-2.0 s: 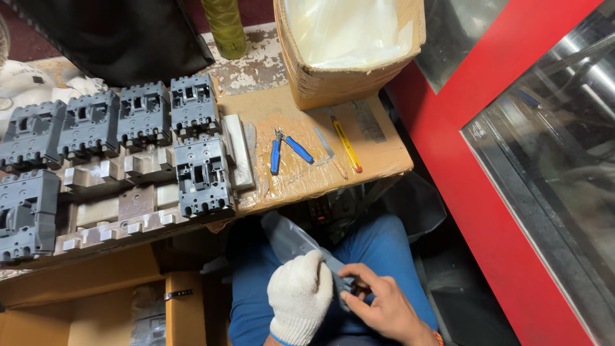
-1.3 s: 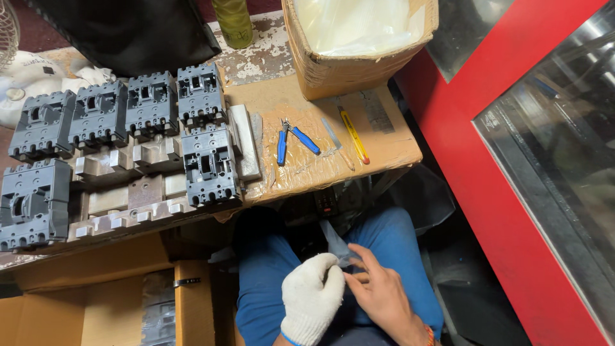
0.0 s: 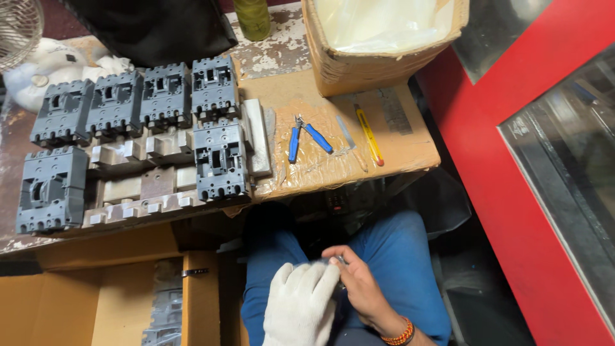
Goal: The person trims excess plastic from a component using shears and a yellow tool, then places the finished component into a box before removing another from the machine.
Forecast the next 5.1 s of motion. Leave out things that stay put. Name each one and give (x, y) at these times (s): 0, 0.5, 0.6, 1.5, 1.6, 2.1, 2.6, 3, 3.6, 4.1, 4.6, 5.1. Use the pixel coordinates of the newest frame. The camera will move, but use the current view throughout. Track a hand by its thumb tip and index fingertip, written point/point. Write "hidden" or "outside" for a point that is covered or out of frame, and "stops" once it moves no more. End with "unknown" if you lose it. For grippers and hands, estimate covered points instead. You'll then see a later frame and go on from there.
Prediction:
gray molded plastic housing: (338, 284) (323, 290) (313, 294) outside outside outside outside outside hidden hidden hidden hidden
clear plastic bag: (334, 273) (321, 285) (311, 288) outside outside outside outside outside hidden hidden hidden hidden
red sliding machine door with window and black handle: (563, 183) (563, 183) (563, 183) (563, 183) (563, 183) (563, 183) (563, 183) (563, 183) (563, 183) (563, 183) outside outside
left hand: (329, 302)/(332, 266) (310, 305)/(308, 281) (308, 303)/(302, 283) (52, 344)/(37, 338) (71, 342)/(60, 337) (108, 334)/(101, 327) (111, 345)/(101, 334) (286, 290)/(279, 286) outside outside outside outside
right hand: (332, 263)/(324, 262) (320, 289)/(315, 274) (317, 292)/(312, 283) (315, 267)/(314, 266) (315, 268)/(315, 267) (315, 271)/(316, 270) (315, 273)/(316, 271) (320, 271)/(322, 268) (351, 260)/(349, 259) unknown

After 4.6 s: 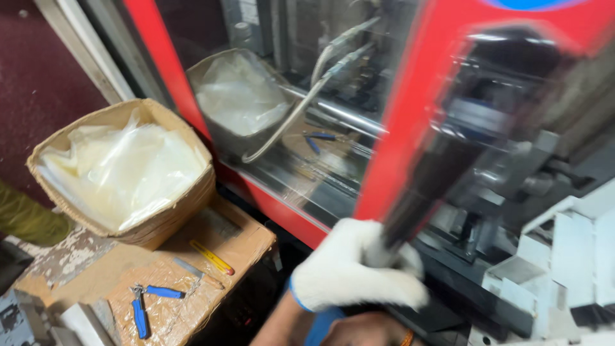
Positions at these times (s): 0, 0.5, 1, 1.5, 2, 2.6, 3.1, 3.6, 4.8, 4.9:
red sliding machine door with window and black handle: (303, 111) (224, 71) (227, 34) (226, 30) (239, 99) (283, 143) (283, 142) (389, 184) (378, 186) (378, 186)
gray molded plastic housing: hidden hidden hidden (466, 11) (455, 152) outside outside outside outside outside
left hand: (414, 295)/(411, 276) (347, 206)/(346, 200) (340, 190)/(335, 187) (347, 195)/(341, 193) (328, 226)/(315, 195) outside outside outside outside outside
right hand: outside (462, 30)/(448, 40) outside (502, 15)/(484, 4) (454, 140)/(444, 145) (338, 281)/(313, 281) (348, 232)/(319, 257) (518, 344)/outside outside/(287, 335) outside/(275, 330)

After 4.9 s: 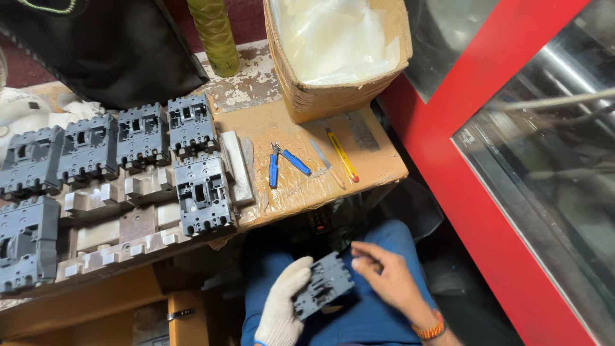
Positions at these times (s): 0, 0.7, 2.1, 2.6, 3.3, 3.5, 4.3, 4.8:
gray molded plastic housing: (322, 286) (301, 275) (300, 277) (302, 189) (302, 170) (301, 170) (300, 169) (304, 176)
blue-handled shears: (283, 161) (283, 161) (357, 215) (332, 259) (329, 207) (320, 199) (319, 200) (320, 259)
small metal file with wooden handle: (327, 163) (308, 141) (341, 155) stops
left hand: (304, 273)/(309, 259) (277, 263)/(289, 253) (276, 264)/(285, 255) (322, 189)/(309, 177) (329, 149)/(307, 151) (326, 148)/(305, 149) (329, 146)/(306, 148) (327, 161)/(306, 140)
right hand: (354, 265)/(352, 245) (323, 164)/(314, 145) (350, 214)/(341, 211) (327, 260)/(328, 261) (331, 222)/(339, 190) (323, 210)/(327, 180) (325, 212)/(328, 192) (318, 275)/(317, 259)

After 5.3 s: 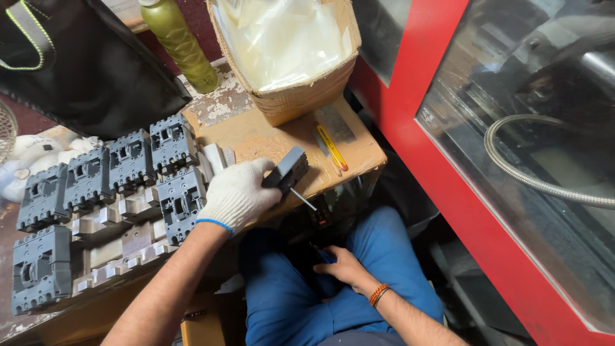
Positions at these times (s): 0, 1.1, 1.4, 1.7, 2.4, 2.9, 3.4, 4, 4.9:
gray molded plastic housing: (284, 175) (279, 175) (281, 176) (280, 175) (280, 176) (281, 177) (274, 167) (275, 285) (282, 276)
blue-handled shears: (323, 254) (324, 242) (315, 210) (301, 197) (315, 208) (392, 205) (350, 243) (337, 241) (253, 150)
small metal file with wooden handle: (328, 153) (328, 153) (328, 153) (328, 153) (328, 153) (328, 153) (328, 153) (328, 153) (312, 153)
left hand: (275, 194)/(273, 171) (294, 152)/(283, 148) (294, 150)/(281, 136) (293, 149)/(284, 136) (298, 147)/(284, 138) (299, 146)/(280, 138) (295, 168)/(272, 147) (251, 276)/(263, 268) unknown
right hand: (317, 269)/(318, 254) (317, 257)/(326, 230) (311, 229)/(316, 191) (300, 213)/(305, 184) (313, 215)/(310, 195) (397, 189)/(391, 195) (349, 233)/(342, 231) (332, 258)/(338, 230) (283, 152)/(287, 139)

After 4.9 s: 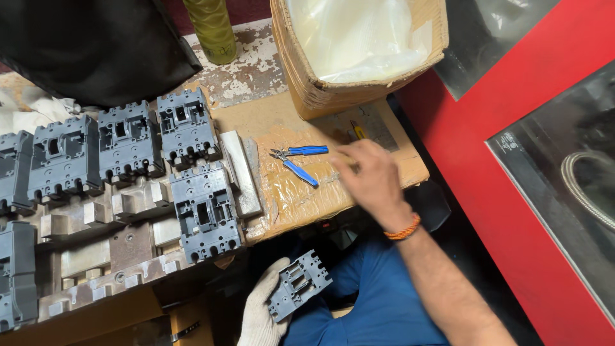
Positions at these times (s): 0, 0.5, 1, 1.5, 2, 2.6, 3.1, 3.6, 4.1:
gray molded plastic housing: (299, 294) (302, 289) (303, 295) (346, 189) (336, 190) (338, 188) (335, 190) stops
small metal file with wooden handle: (342, 159) (353, 155) (343, 272) (331, 272) (342, 234) (335, 204) stops
right hand: (329, 162)/(335, 147) (365, 166)/(369, 167) (350, 270)/(345, 277) (334, 273)/(338, 289) (352, 246)/(358, 265) (339, 207)/(344, 228) stops

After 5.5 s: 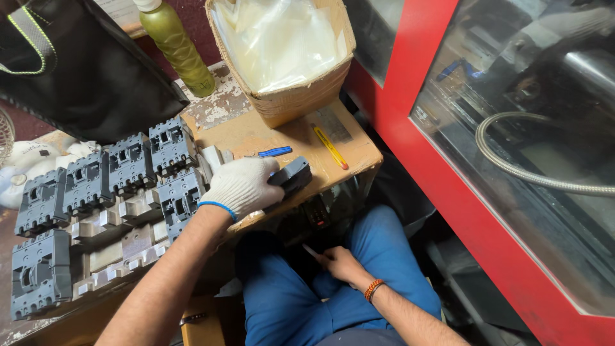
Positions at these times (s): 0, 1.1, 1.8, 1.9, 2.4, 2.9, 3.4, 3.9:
small metal file with wooden handle: (316, 256) (315, 252) (302, 192) (301, 187) hidden hidden hidden (306, 190)
left hand: (275, 193)/(270, 177) (309, 155)/(292, 155) (309, 150)/(296, 160) (308, 152)/(293, 161) (310, 154)/(297, 155) (311, 156)/(300, 159) stops
right hand: (320, 258)/(325, 267) (315, 254)/(324, 265) (306, 194)/(312, 210) (300, 185)/(304, 201) (297, 182)/(302, 200) (298, 182)/(302, 197) (299, 185)/(301, 201) (306, 190)/(310, 207)

